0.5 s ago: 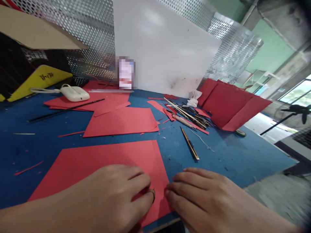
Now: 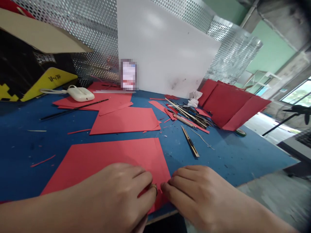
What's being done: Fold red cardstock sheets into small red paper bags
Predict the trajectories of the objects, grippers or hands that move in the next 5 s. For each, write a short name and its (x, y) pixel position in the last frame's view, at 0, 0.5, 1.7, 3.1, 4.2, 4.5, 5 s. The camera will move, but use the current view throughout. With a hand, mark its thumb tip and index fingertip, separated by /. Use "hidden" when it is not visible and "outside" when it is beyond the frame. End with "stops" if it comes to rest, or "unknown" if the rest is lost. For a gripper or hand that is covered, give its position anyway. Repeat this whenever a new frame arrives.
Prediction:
red cardstock sheet: (111, 173) (116, 158) (126, 130) (135, 122) (121, 130) (123, 142) (115, 155)
right hand: (172, 198)/(172, 203) (166, 163)/(165, 165) (139, 148)/(141, 148) (150, 128)/(152, 133) (161, 114)/(163, 120) (158, 115)/(159, 120) (148, 124)/(153, 132)

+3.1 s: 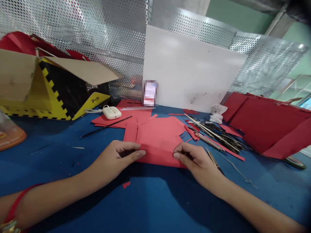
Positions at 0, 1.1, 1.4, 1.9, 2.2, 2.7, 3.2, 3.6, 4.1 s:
red cardstock sheet: (159, 146) (146, 154) (147, 169) (140, 184) (117, 200) (113, 198) (113, 200) (113, 202) (113, 204)
left hand: (146, 152)/(141, 161) (116, 113)/(133, 125) (139, 140)/(138, 134) (134, 136)/(135, 122) (155, 177)/(163, 165) (157, 174)/(151, 182) (155, 171)/(150, 183) (156, 174)/(151, 185) (153, 170)/(148, 182)
right hand: (175, 154)/(177, 160) (187, 139)/(188, 143) (184, 140)/(184, 144) (174, 152)/(179, 160) (160, 182)/(166, 191) (157, 194)/(162, 203) (155, 198)/(160, 207) (156, 197)/(163, 206) (157, 195)/(166, 204)

